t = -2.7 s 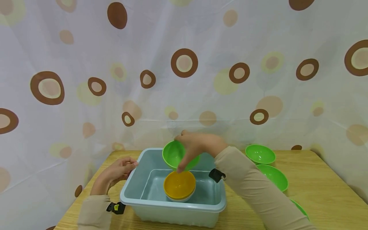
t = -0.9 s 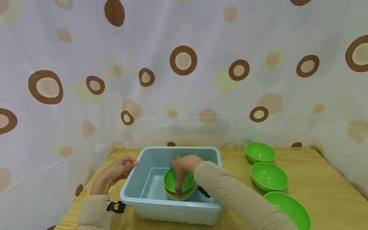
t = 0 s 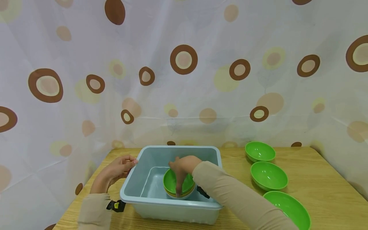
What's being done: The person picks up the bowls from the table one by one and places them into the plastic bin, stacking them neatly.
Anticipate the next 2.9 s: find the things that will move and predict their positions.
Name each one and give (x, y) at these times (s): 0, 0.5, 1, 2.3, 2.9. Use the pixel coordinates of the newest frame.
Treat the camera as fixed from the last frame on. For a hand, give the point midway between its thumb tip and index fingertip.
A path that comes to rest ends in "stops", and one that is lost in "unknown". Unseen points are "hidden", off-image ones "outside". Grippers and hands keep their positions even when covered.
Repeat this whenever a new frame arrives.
right hand: (176, 176) (173, 166) (177, 158) (223, 147) (255, 156)

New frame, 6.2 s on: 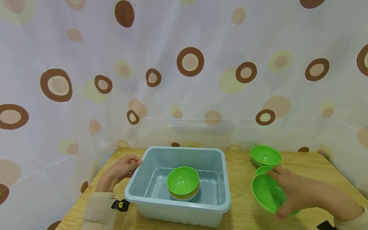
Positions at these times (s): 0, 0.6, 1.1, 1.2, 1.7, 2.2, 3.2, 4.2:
green plastic bowl: (274, 194) (264, 180) (252, 169) (248, 167) (226, 154) (211, 152) (186, 158) (179, 169)
right hand: (272, 189) (262, 177) (249, 166) (245, 163) (224, 153) (210, 150) (187, 159) (183, 172)

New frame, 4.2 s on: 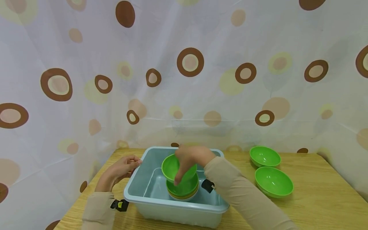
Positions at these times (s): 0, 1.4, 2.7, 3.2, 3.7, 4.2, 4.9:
green plastic bowl: (179, 169) (181, 180) stops
right hand: (182, 172) (181, 178) (178, 170) (177, 160) (185, 147) (202, 142) (224, 142)

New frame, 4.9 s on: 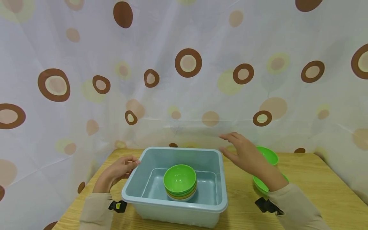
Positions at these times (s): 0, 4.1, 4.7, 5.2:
green plastic bowl: (266, 185) (263, 175) (258, 168) (251, 161)
right hand: (222, 142) (261, 169) (256, 163) (249, 158)

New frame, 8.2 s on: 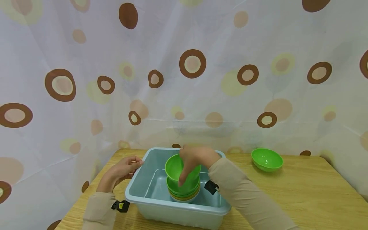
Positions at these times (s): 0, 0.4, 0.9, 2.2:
green plastic bowl: (183, 169) (182, 173) (182, 176) (182, 178)

